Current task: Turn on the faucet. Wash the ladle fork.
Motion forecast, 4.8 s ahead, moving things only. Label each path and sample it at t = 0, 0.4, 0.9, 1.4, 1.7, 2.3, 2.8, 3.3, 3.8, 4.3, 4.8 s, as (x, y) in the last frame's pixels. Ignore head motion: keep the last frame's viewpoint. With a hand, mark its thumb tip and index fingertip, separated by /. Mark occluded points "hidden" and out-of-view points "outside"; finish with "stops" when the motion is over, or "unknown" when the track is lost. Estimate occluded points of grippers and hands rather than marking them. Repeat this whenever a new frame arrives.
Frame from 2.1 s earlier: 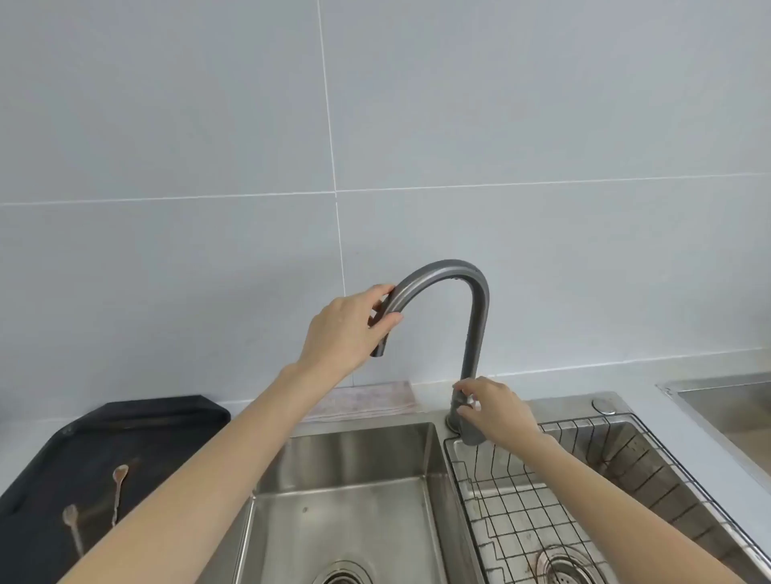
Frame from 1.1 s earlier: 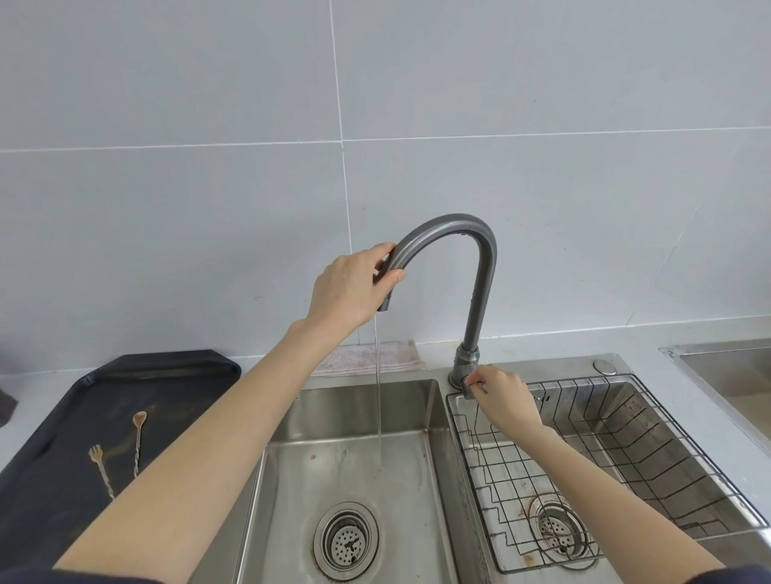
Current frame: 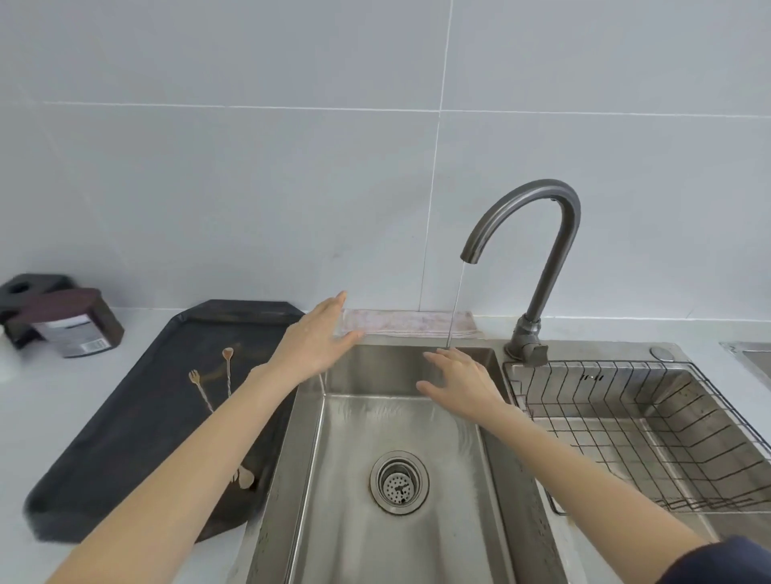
twisted metal ladle fork: (212, 411) (212, 411) (210, 418) (213, 406) (258, 377) (432, 383) (476, 387) (473, 385) (454, 358) (425, 345) (450, 343)
left hand: (357, 328)/(338, 288) (265, 377)/(252, 354) (226, 422)/(215, 432) (230, 415)/(231, 429) (273, 394)/(274, 394) (428, 336)/(430, 337) (466, 329)/(466, 328) (467, 358)/(466, 361) (421, 352)/(429, 350) (408, 376)/(411, 375) (453, 340)/(447, 358)
right hand: (414, 380)/(420, 348) (313, 402)/(319, 379) (238, 450)/(252, 450) (247, 444)/(252, 441) (292, 433)/(292, 431) (441, 450)/(439, 450) (478, 454)/(478, 453) (482, 442)/(477, 444) (493, 369)/(490, 366) (439, 307)/(432, 315) (454, 307)/(450, 308)

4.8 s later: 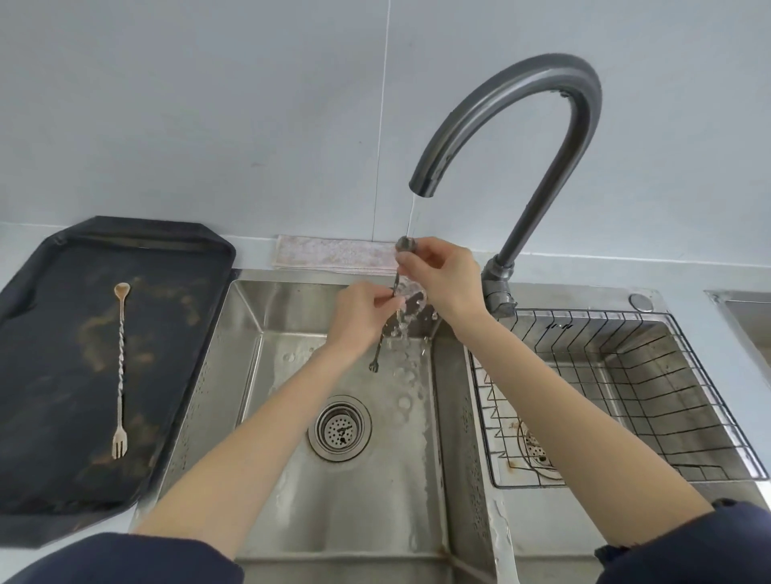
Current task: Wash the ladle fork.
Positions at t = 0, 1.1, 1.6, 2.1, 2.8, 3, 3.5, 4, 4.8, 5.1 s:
twisted metal ladle fork: (390, 305) (403, 285) (405, 304) (401, 285) (337, 279) (336, 306) (337, 381) (335, 420) (338, 421) (345, 424)
left hand: (402, 291)/(390, 317) (404, 258)/(414, 250) (409, 232)/(422, 235) (409, 238)/(425, 250) (303, 269)/(312, 270) (294, 295)/(300, 295) (277, 368)/(278, 369) (279, 414)/(279, 414) (280, 406)/(273, 398) (255, 374)/(260, 363)
right hand: (404, 251)/(399, 251) (405, 335)/(398, 333) (405, 348)/(401, 356) (397, 324)/(393, 328) (402, 288)/(399, 288) (408, 314)/(401, 314) (408, 381)/(403, 384) (400, 413)/(401, 415) (393, 413)/(389, 398) (342, 399)/(341, 382)

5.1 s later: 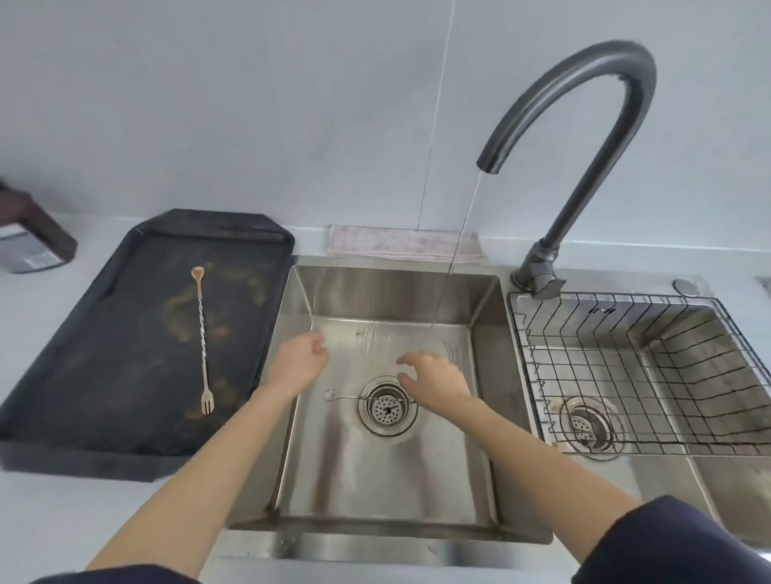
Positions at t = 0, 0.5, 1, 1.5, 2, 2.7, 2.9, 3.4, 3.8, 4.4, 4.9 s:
twisted metal ladle fork: (202, 340) (202, 340) (201, 340) (200, 328) (270, 319) (440, 347) (452, 338) (445, 329) (451, 312) (438, 294) (444, 291)
left hand: (319, 346)/(321, 338) (204, 332)/(199, 328) (208, 334)/(187, 350) (211, 339)/(205, 351) (272, 312)/(280, 314) (438, 247)/(447, 246) (457, 235)/(462, 236) (451, 247)/(451, 247) (456, 300)/(451, 296) (433, 302)/(440, 310) (441, 293)/(446, 312)
right hand: (399, 369)/(395, 355) (254, 356)/(254, 356) (196, 370)/(222, 362) (210, 367)/(218, 358) (288, 367)/(285, 361) (442, 400)/(436, 400) (451, 390)/(444, 394) (444, 383)/(434, 384) (454, 354)/(443, 343) (473, 246)/(452, 248) (464, 232)/(456, 224)

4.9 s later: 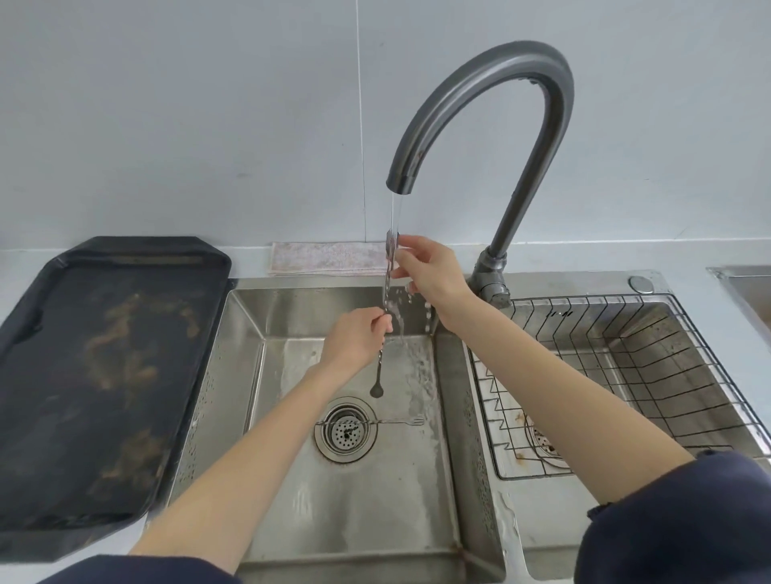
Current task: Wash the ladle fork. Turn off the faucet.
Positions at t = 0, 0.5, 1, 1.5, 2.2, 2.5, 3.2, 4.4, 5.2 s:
twisted metal ladle fork: (384, 313) (385, 309) (394, 295) (388, 289) (390, 278) (360, 310) (355, 426) stops
left hand: (383, 315)/(389, 336) (388, 305)/(387, 333) (397, 278)/(400, 300) (391, 266)/(404, 266) (380, 242)/(399, 241) (330, 268)/(348, 272) (323, 415)/(329, 414) (377, 254)/(361, 226) (422, 159)/(416, 162)
right hand: (396, 251)/(389, 241) (399, 248)/(396, 249) (382, 239)/(381, 246) (402, 252)/(396, 241) (413, 335)/(406, 337) (410, 356)/(408, 360) (406, 444)/(403, 449) (443, 337)/(436, 325) (489, 282)/(485, 281)

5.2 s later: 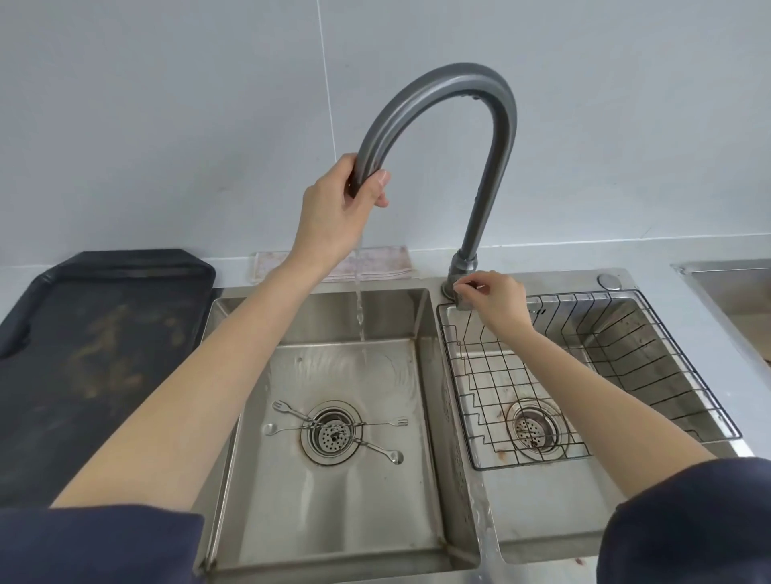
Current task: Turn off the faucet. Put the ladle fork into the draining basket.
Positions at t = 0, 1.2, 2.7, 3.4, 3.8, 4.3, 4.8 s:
twisted metal ladle fork: (337, 434) (337, 434) (340, 395) (453, 389) (550, 376) (555, 363) (539, 372)
left hand: (380, 168)/(377, 171) (314, 364)/(317, 360) (313, 387)/(315, 385) (423, 379)/(424, 375) (514, 364)/(507, 367) (518, 358)/(515, 364) (506, 367)/(504, 372)
right hand: (459, 281)/(455, 281) (373, 389)/(368, 387) (377, 383)/(376, 381) (508, 378)/(504, 371) (595, 371)/(583, 365) (595, 355)/(581, 355) (577, 365)/(566, 365)

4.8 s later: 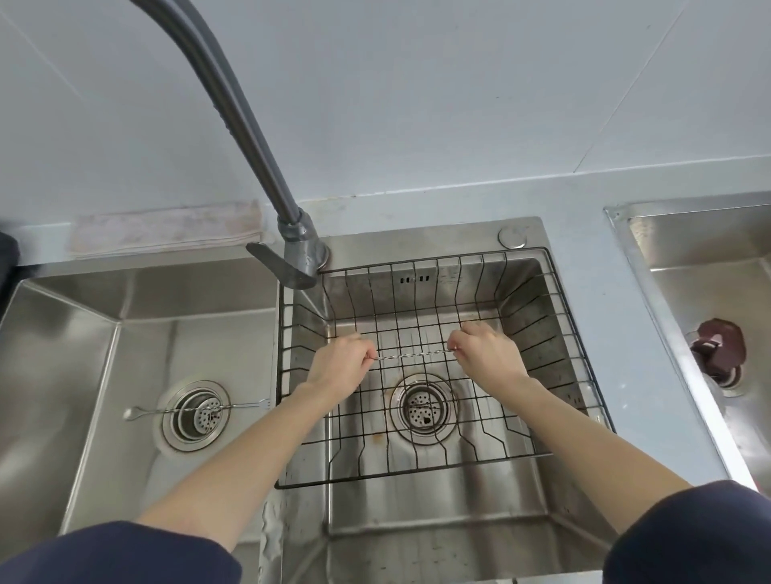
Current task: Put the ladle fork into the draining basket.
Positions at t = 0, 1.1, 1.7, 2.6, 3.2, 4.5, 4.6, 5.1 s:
twisted metal ladle fork: (199, 408) (199, 408) (199, 408) (190, 410) (200, 412) (174, 407) (190, 410) (340, 386)
left hand: (370, 350)/(374, 353) (231, 392)/(237, 346) (104, 428)/(109, 380) (143, 414)/(158, 396) (158, 409)/(171, 400) (107, 403)/(125, 391) (131, 404)/(148, 393) (279, 385)/(291, 379)
right hand: (460, 345)/(453, 341) (334, 400)/(331, 363) (188, 422)/(194, 384) (233, 400)/(236, 389) (243, 400)/(240, 395) (222, 402)/(231, 388) (250, 406)/(258, 394) (407, 390)/(401, 378)

